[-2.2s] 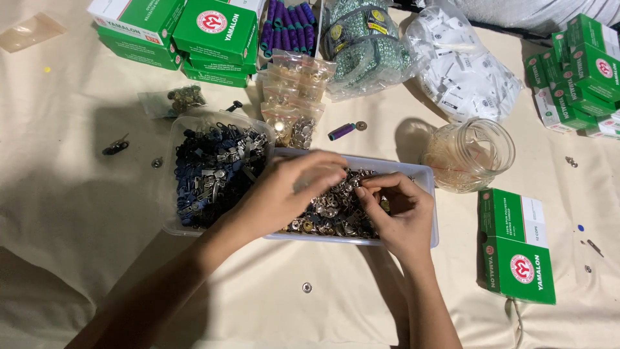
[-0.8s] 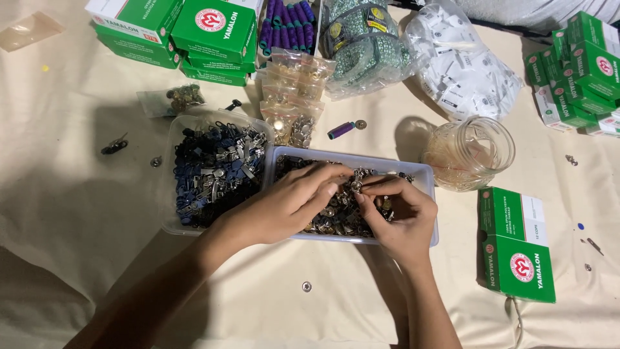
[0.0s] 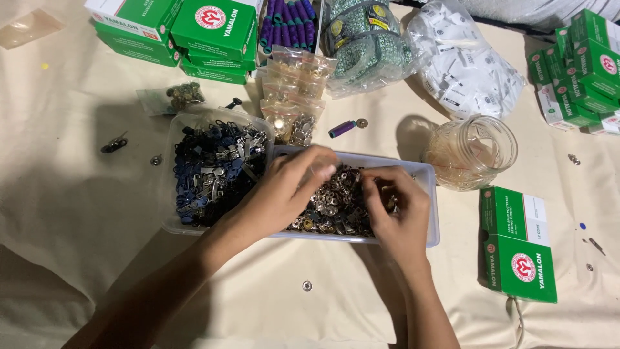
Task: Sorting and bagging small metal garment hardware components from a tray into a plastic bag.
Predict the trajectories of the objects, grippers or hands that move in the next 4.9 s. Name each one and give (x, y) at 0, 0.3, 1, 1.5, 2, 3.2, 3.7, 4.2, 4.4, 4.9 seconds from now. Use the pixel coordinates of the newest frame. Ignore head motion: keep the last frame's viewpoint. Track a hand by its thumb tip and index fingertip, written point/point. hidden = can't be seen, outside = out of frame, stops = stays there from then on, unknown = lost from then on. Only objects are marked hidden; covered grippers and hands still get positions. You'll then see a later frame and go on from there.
small clear zip bag of silver snaps: (315, 173) (324, 175) (325, 185) (322, 174) (325, 181) (320, 176) (319, 180) (320, 176) (318, 177) (323, 183)
left hand: (330, 176)/(342, 157) (326, 177)/(332, 172) (331, 187)/(343, 176) (328, 181)/(335, 162) (327, 189)/(337, 177) (328, 187)/(332, 163) (326, 186)/(334, 171) (327, 185)/(331, 166) (323, 182)/(330, 164) (327, 186)/(336, 178)
right hand: (368, 178)/(364, 170) (337, 203)/(335, 187) (359, 187)/(359, 178) (360, 183)/(358, 169) (344, 194)/(340, 185) (363, 181)/(356, 173) (370, 189)/(370, 190) (454, 285)/(463, 275) (377, 203)/(382, 195) (345, 191)/(342, 186)

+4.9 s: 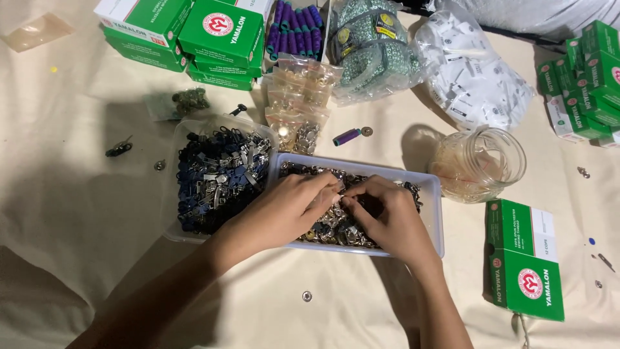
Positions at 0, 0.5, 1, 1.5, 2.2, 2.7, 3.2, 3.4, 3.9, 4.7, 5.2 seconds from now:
small clear zip bag of silver snaps: (326, 193) (330, 189) (324, 189) (324, 194) (313, 191) (299, 186) (297, 184) (307, 184) (335, 211) (349, 173) (353, 186)
left hand: (330, 196)/(340, 188) (335, 194)/(348, 187) (334, 209)/(335, 183) (312, 200)/(333, 176) (327, 170)/(340, 182) (318, 154)/(338, 172) (303, 138)/(332, 163) (308, 143)/(343, 160) (347, 224)/(373, 175) (332, 193)/(337, 178) (338, 187)/(339, 175)
right hand: (348, 201)/(345, 195) (332, 225)/(341, 189) (356, 195)/(349, 182) (340, 214)/(338, 192) (353, 197)/(347, 190) (360, 189)/(357, 186) (352, 200)/(350, 195) (344, 211)/(343, 197) (343, 228)/(342, 215) (383, 188)/(394, 173) (389, 185)/(400, 172)

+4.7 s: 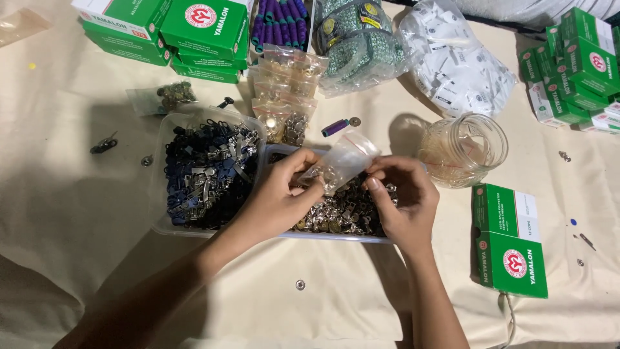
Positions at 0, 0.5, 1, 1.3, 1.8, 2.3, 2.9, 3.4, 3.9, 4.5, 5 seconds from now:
small clear zip bag of silver snaps: (339, 163) (343, 176) (340, 175) (339, 171) (340, 176) (341, 179) (338, 183) (337, 181) (338, 184) stops
right hand: (372, 177)/(383, 161) (378, 174)/(388, 160) (362, 186)/(376, 153) (365, 181)/(372, 153) (354, 186)/(364, 159) (367, 182)/(378, 157) (347, 192)/(376, 144) (351, 193)/(378, 144) (352, 193)/(377, 149) (348, 196)/(370, 151) (347, 195)/(372, 149)

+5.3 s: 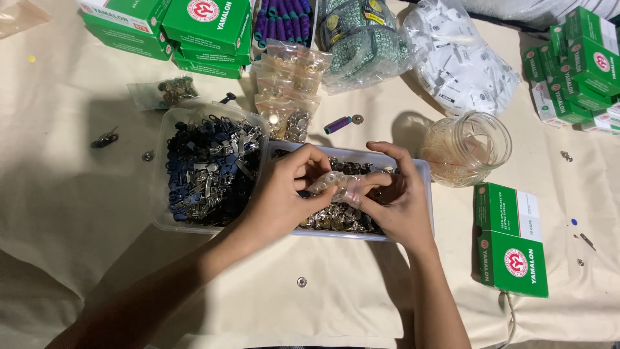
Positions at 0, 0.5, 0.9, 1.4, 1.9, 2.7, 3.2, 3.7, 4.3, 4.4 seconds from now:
small clear zip bag of silver snaps: (339, 187) (339, 177) (337, 185) (329, 192) (328, 192) (329, 194) (327, 192) (328, 195) (332, 184) (332, 186)
left hand: (332, 189)/(329, 172) (326, 185)/(329, 152) (336, 200)/(340, 172) (344, 199)/(355, 189) (343, 195)/(353, 185) (347, 196)/(357, 188) (344, 194)/(355, 188) (341, 191)/(354, 188) (345, 185)/(356, 174) (349, 191)/(362, 170)
right hand: (345, 197)/(371, 145) (361, 183)/(385, 161) (365, 186)/(389, 181) (361, 195)/(374, 201) (357, 194)/(375, 219) (357, 202)/(371, 213) (352, 198)/(362, 215) (356, 189)/(356, 183) stops

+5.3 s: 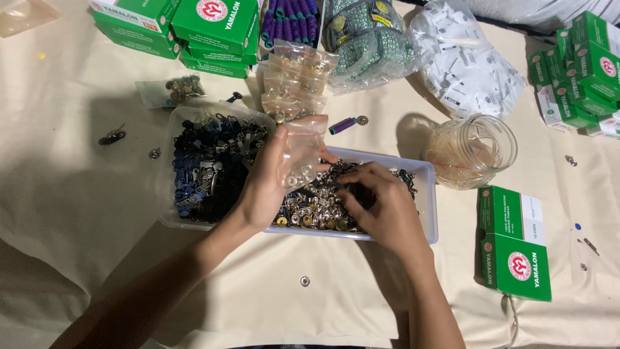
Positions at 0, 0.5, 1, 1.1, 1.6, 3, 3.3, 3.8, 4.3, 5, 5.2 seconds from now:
small clear zip bag of silver snaps: (302, 153) (318, 168) (305, 154) (303, 153) (290, 144) (321, 173) (304, 152) (294, 144) (299, 146) (279, 145) (303, 168)
left hand: (282, 129)/(327, 125) (341, 180)/(342, 128) (324, 155)/(319, 127) (326, 154)/(319, 128) (285, 121)/(297, 118) (343, 187)/(343, 156) (312, 145)/(321, 135) (303, 131)/(307, 123) (310, 136)/(310, 125) (303, 136)/(298, 125) (309, 167)/(306, 157)
right hand: (347, 195)/(340, 182) (331, 213)/(327, 197) (338, 191)/(332, 180) (332, 195)/(328, 178) (290, 203)/(304, 168) (345, 160)/(347, 157) (339, 160)/(332, 153) (313, 183)/(311, 165) (306, 183)/(311, 174) (335, 168)/(324, 159) (329, 172)/(324, 162)

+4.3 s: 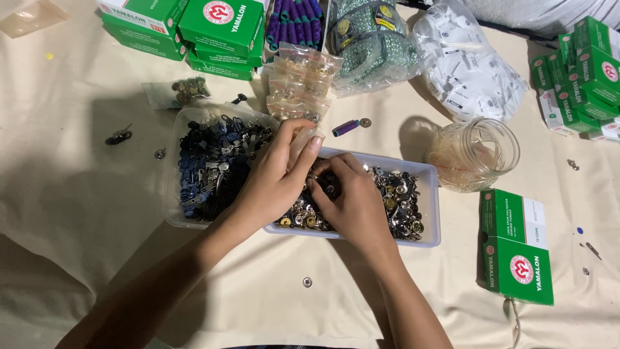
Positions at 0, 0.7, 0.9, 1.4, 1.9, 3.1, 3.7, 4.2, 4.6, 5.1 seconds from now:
small clear zip bag of silver snaps: (303, 146) (284, 145) (306, 168) (311, 166) (316, 166) (302, 149) (305, 147) (306, 150) (312, 154) (328, 173)
left hand: (315, 137)/(314, 126) (308, 136)/(303, 125) (313, 168)/(310, 157) (322, 168)/(319, 148) (325, 176)/(325, 143) (320, 150)/(313, 113) (320, 147)/(318, 114) (326, 153)/(320, 116) (331, 157)/(323, 117) (341, 188)/(344, 150)
right hand: (310, 184)/(314, 174) (338, 169)/(327, 160) (332, 173)/(327, 163) (337, 165)/(335, 160) (352, 172)/(336, 142) (325, 172)/(325, 165) (337, 165)/(336, 164) (322, 168)/(315, 166) (327, 171)/(323, 166) (351, 169)/(354, 166)

